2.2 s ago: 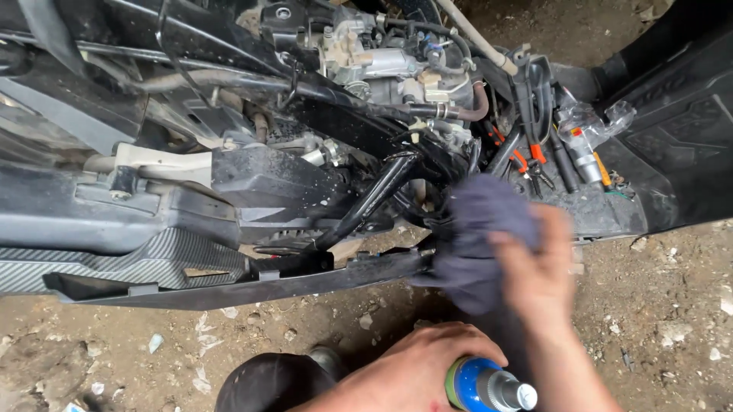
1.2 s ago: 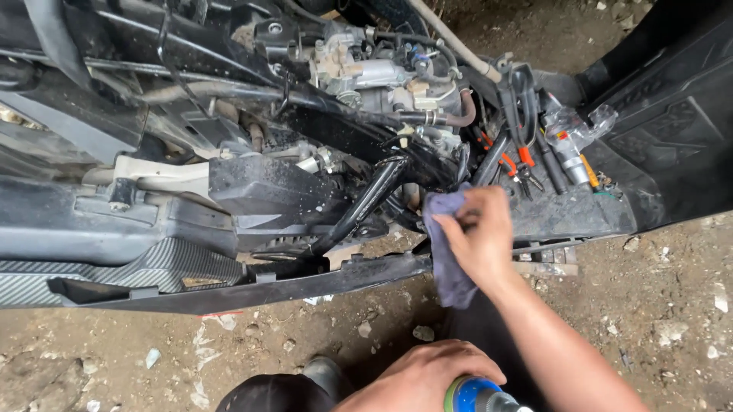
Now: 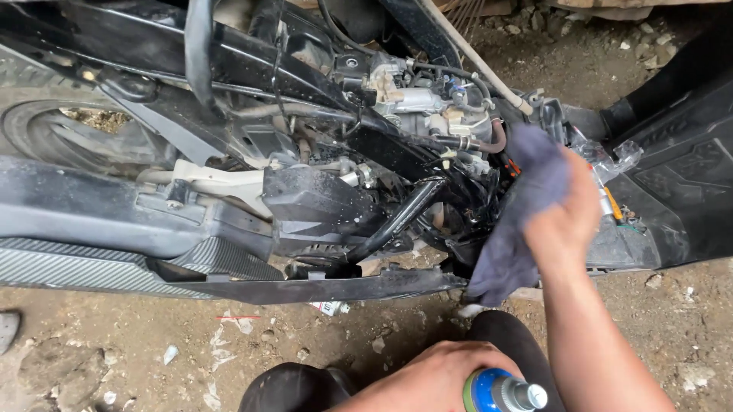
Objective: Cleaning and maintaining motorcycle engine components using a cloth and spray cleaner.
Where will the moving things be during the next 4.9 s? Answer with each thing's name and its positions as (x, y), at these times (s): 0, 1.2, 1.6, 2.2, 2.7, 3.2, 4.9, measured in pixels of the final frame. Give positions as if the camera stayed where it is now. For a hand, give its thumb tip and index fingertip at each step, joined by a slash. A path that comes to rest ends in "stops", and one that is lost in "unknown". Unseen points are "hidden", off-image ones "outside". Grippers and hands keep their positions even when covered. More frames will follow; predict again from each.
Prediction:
purple-gray cloth: (521, 206) (358, 144) (391, 159) (412, 144) (396, 154) (403, 158) (258, 130)
green and blue spray bottle: (495, 391) (442, 384) (452, 382) (458, 369) (435, 372) (429, 377) hidden
left hand: outside/(522, 382) (462, 401)/(485, 389) (464, 396)/(486, 393) (460, 390)/(490, 372) (446, 393)/(474, 380) (440, 398)/(466, 382) unknown
right hand: (548, 158)/(531, 138) (313, 219)/(273, 137) (354, 231)/(349, 157) (358, 76)/(357, 79) (284, 67)/(320, 34) (291, 77)/(301, 37) (253, 15)/outside

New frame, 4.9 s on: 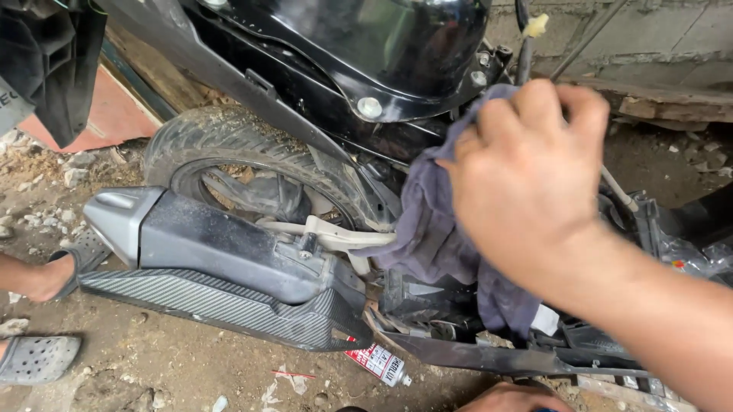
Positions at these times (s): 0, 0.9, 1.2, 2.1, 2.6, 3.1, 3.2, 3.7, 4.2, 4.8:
purple-gray cloth: (441, 229) (560, 317) outside outside outside outside outside outside outside outside
green and blue spray bottle: hidden outside outside outside outside (617, 63) (601, 66) (614, 71) (631, 101) (633, 128)
right hand: (460, 150)/(477, 140) (672, 340)/(610, 333) outside outside outside (592, 68)/(594, 40) (579, 74)/(584, 42) (589, 78)/(597, 43) (615, 106)/(616, 78) (611, 136)/(617, 102)

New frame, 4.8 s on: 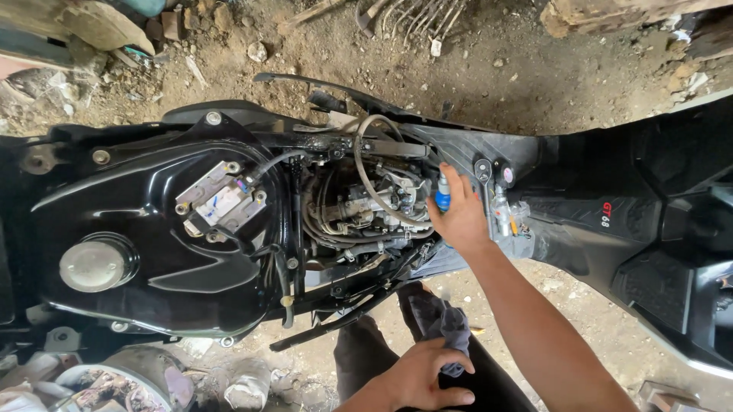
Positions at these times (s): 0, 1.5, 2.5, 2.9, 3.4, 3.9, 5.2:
purple-gray cloth: (449, 325) (464, 320) (463, 318) (462, 327) (451, 330) (427, 330) (443, 335)
green and blue spray bottle: (442, 197) (473, 215) (424, 207) (409, 206) (391, 205) (373, 215) (489, 232)
left hand: (470, 397)/(471, 373) (485, 384)/(482, 368) (487, 382)/(487, 365) (473, 369)/(489, 365) (467, 378)/(482, 366) (462, 380)/(482, 341) (451, 376)/(457, 344)
right hand: (428, 199)/(442, 165) (464, 215)/(469, 192) (414, 201)/(414, 186) (399, 201)/(398, 182) (380, 198)/(381, 181) (363, 209)/(361, 190) (478, 231)/(496, 209)

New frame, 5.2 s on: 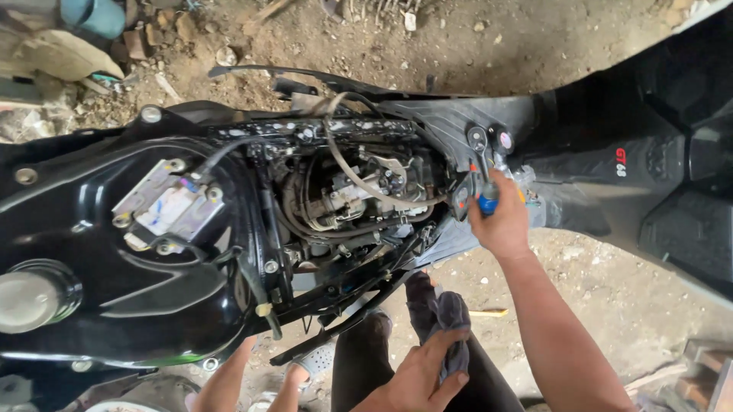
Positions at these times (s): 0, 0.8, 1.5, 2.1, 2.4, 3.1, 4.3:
purple-gray cloth: (451, 323) (464, 298) (482, 267) (518, 252) (465, 145) (374, 122) (384, 117)
green and blue spray bottle: (489, 200) (547, 209) (549, 200) stops
left hand: (465, 368)/(469, 331) (480, 326)/(479, 301) (494, 307)/(490, 291) (505, 252)/(498, 228) (398, 266)/(389, 253) (355, 238)/(345, 233) (355, 240)/(349, 241)
right hand: (476, 202)/(493, 174) (554, 203)/(562, 209) (553, 207)/(571, 212) (542, 247)/(506, 230) (474, 148)/(472, 120) (375, 144)/(374, 123) (388, 141)/(382, 106)

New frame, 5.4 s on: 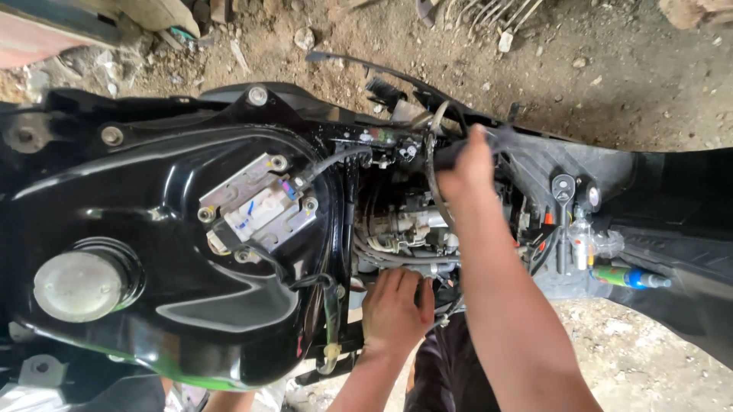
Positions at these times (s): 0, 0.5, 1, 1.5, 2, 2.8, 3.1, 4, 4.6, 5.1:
purple-gray cloth: (456, 152) (452, 173) (415, 116) (364, 104) (339, 118) (430, 126) (373, 197) (340, 142) (353, 200) (413, 211)
left hand: (426, 280)/(417, 283) (424, 283)/(417, 285) (428, 279)/(422, 283) (429, 280)/(422, 285) (427, 279)/(423, 285) (433, 283)/(425, 295) (430, 312)/(425, 302) (437, 288)/(423, 301) (431, 304)/(421, 314) (435, 295)/(423, 309)
right hand: (482, 133)/(465, 136) (476, 144)/(478, 145) (431, 165)/(426, 149) (391, 138)/(395, 151) (374, 144)/(345, 117) (465, 134)/(459, 110) (366, 197)/(373, 188) (381, 198)/(351, 160) (357, 186)/(386, 168) (426, 221)/(429, 217)

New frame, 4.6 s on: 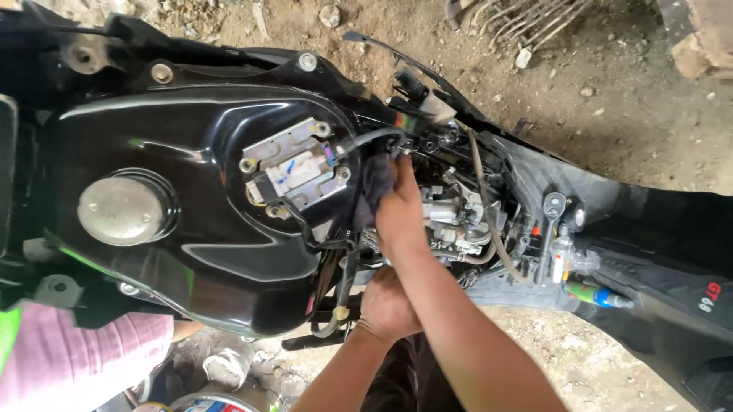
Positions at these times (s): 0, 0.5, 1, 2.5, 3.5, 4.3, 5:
purple-gray cloth: (374, 183) (429, 203) (439, 154) (433, 161) (569, 334) (543, 275) (543, 275)
green and blue spray bottle: (596, 295) (596, 295) (596, 295) (596, 295) (596, 295) (596, 293) (609, 325)
long gray rubber hose: (486, 200) (486, 200) (486, 200) (486, 200) (486, 200) (513, 217) (599, 266)
left hand: (425, 292)/(414, 300) (434, 284)/(421, 295) (433, 285)/(418, 296) (428, 279)/(415, 292) (428, 273)/(420, 267) (540, 294)/(535, 287) (544, 356)/(537, 344)
right hand: (379, 171)/(405, 159) (430, 216)/(434, 213) (440, 163)/(430, 148) (425, 153)/(426, 152) (553, 354)/(558, 349) (581, 288)/(618, 315) (621, 324)/(639, 315)

